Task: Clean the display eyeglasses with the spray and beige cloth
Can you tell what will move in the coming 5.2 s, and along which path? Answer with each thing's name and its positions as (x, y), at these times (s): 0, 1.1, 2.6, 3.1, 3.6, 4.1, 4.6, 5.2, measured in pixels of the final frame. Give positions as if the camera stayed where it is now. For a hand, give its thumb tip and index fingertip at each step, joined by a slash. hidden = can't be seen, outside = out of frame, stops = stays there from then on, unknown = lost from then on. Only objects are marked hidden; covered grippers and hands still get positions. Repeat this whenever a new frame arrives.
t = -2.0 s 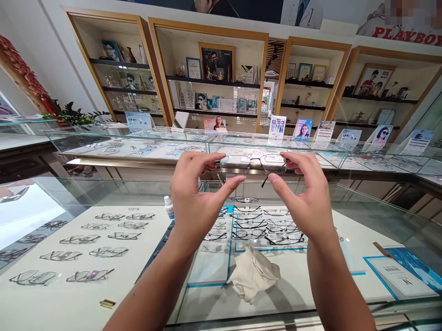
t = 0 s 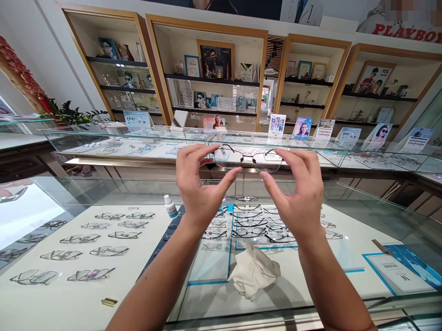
thin dark-framed eyeglasses: (248, 157) (243, 159) (257, 185) (273, 188) (276, 197) (264, 215) (261, 216) (252, 181)
left hand: (239, 168)/(220, 148) (239, 169)/(223, 149) (255, 190)/(250, 161) (253, 186)/(254, 184) (264, 201)/(263, 204) (249, 226)/(250, 227) (249, 230)/(251, 232) (254, 186)/(246, 190)
right hand: (269, 173)/(274, 151) (286, 162)/(277, 158) (260, 187)/(262, 189) (275, 187)/(275, 187) (278, 192)/(280, 195) (278, 197)/(282, 200) (281, 193)/(284, 194) (271, 191)/(275, 188)

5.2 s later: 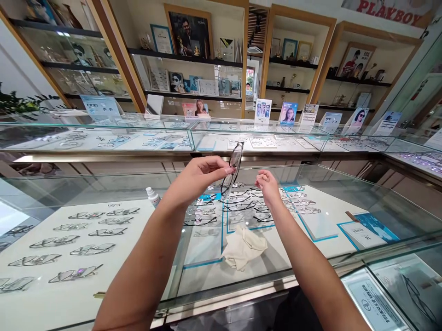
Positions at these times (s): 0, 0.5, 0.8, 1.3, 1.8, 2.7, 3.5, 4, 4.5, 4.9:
thin dark-framed eyeglasses: (234, 167) (219, 159) (230, 162) (227, 156) (232, 156) (240, 160) (209, 144) (208, 145) (227, 155) (232, 155)
left hand: (236, 172)/(229, 176) (219, 159)/(217, 164) (228, 165)/(225, 170) (225, 160)/(222, 164) (229, 163)/(226, 165) (236, 165)/(233, 169) (212, 147)/(208, 153) (211, 148)/(207, 154) (229, 160)/(227, 164) (222, 165)/(228, 163)
right hand: (256, 177)/(260, 174) (232, 167)/(231, 167) (234, 169)/(234, 171) (256, 152)/(253, 152) (241, 155)/(240, 157) (242, 161)/(244, 164) (253, 155)/(256, 136) (256, 154)/(260, 143) (225, 169)/(219, 166) (232, 167)/(228, 168)

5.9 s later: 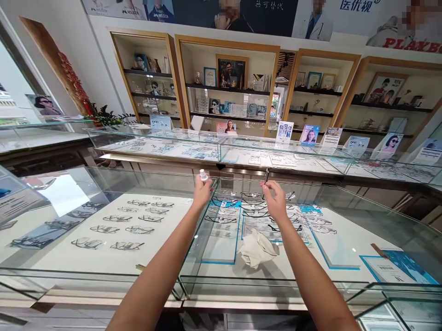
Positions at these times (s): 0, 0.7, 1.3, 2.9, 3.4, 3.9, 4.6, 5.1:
thin dark-framed eyeglasses: (266, 182) (246, 193) (247, 192) (256, 190) (271, 183) (270, 184) (267, 185) (252, 194)
small white spray bottle: (204, 181) (233, 197) (237, 199) (189, 197) (194, 193) stops
beige cleaning cloth: (258, 248) (258, 248) (258, 248) (258, 248) (258, 248) (261, 249) (250, 212) (239, 192)
left hand: (212, 179)/(209, 177) (234, 188)/(237, 203) (241, 191)/(239, 206) (197, 191)/(189, 187) (261, 218)/(263, 219) (266, 250)/(269, 244) (248, 194)/(248, 199) (234, 184)/(235, 185)
right hand: (265, 186)/(261, 188) (247, 200)/(244, 206) (248, 197)/(246, 204) (259, 191)/(256, 195) (271, 185)/(268, 187) (272, 185)/(270, 187) (269, 186)/(267, 189) (252, 195)/(250, 200)

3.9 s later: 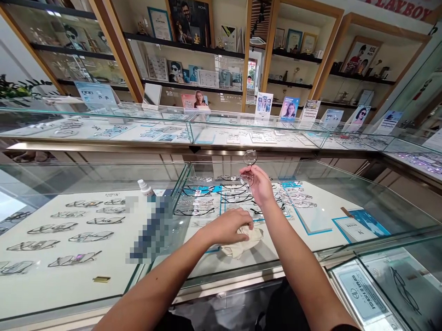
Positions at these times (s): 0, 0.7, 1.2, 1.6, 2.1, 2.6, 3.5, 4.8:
thin dark-framed eyeglasses: (249, 168) (245, 169) (227, 183) (223, 186) (222, 184) (219, 190) (223, 189) (229, 176)
beige cleaning cloth: (243, 239) (227, 202) (209, 181) (213, 188) (215, 182) (217, 184) (217, 181) (226, 193)
left hand: (249, 239)/(252, 232) (222, 183)/(223, 187) (202, 172)/(204, 173) (212, 177)/(207, 187) (220, 179)/(219, 191) (217, 177)/(217, 187) (209, 173)/(215, 172) (232, 189)/(234, 182)
right hand: (251, 168)/(248, 171) (248, 171)/(245, 174) (227, 185)/(224, 191) (221, 189)/(220, 196) (222, 189)/(220, 197) (219, 192)/(215, 200) (230, 184)/(226, 188) (230, 182)/(226, 184)

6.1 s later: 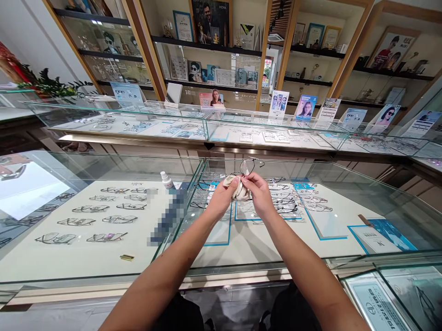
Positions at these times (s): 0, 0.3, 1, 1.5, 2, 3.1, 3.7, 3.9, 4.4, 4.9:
thin dark-framed eyeglasses: (245, 175) (246, 174) (248, 173) (246, 175) (246, 175) (254, 172) (269, 164) (270, 165) (259, 167) (245, 185)
beige cleaning cloth: (238, 187) (239, 188) (244, 191) (242, 192) (239, 194) (232, 180) (256, 219) (261, 230) (267, 251) (267, 251)
left hand: (239, 179)/(243, 178) (246, 186)/(245, 181) (245, 187)/(248, 181) (240, 182)/(246, 180) (238, 178)/(244, 179) (222, 172)/(224, 172) (254, 197)/(260, 212) (262, 208)/(266, 223) (268, 224)/(265, 225) (247, 189)/(238, 168)
right hand: (242, 179)/(245, 181) (245, 177)/(249, 180) (248, 175)/(249, 177) (247, 177)/(248, 179) (244, 178)/(246, 181) (258, 171)/(258, 174) (274, 164)/(274, 166) (274, 164)/(274, 165) (264, 169)/(263, 172) (253, 182)/(253, 190)

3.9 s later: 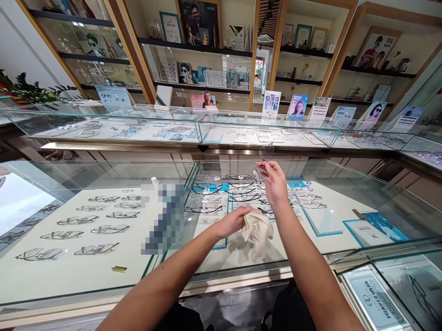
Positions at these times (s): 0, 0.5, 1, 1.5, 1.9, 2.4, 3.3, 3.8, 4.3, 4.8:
thin dark-framed eyeglasses: (262, 165) (252, 168) (239, 187) (233, 183) (230, 176) (228, 172) (239, 130) (234, 135) (235, 134) (237, 138)
beige cleaning cloth: (256, 232) (264, 253) stops
left hand: (256, 209)/(261, 225) (263, 225)/(260, 227) (241, 191)/(231, 170) (238, 188)/(229, 174) (227, 179)/(212, 167) (224, 175)/(208, 162) (225, 150)/(205, 118) (225, 150)/(209, 122) stops
right hand: (266, 164)/(266, 166) (257, 170)/(256, 174) (247, 184)/(247, 192) (247, 180)/(246, 180) (257, 180)/(252, 165) (244, 180)/(247, 158) (257, 145)/(265, 114) (256, 150)/(263, 124) (257, 150)/(263, 125) (255, 154)/(260, 131)

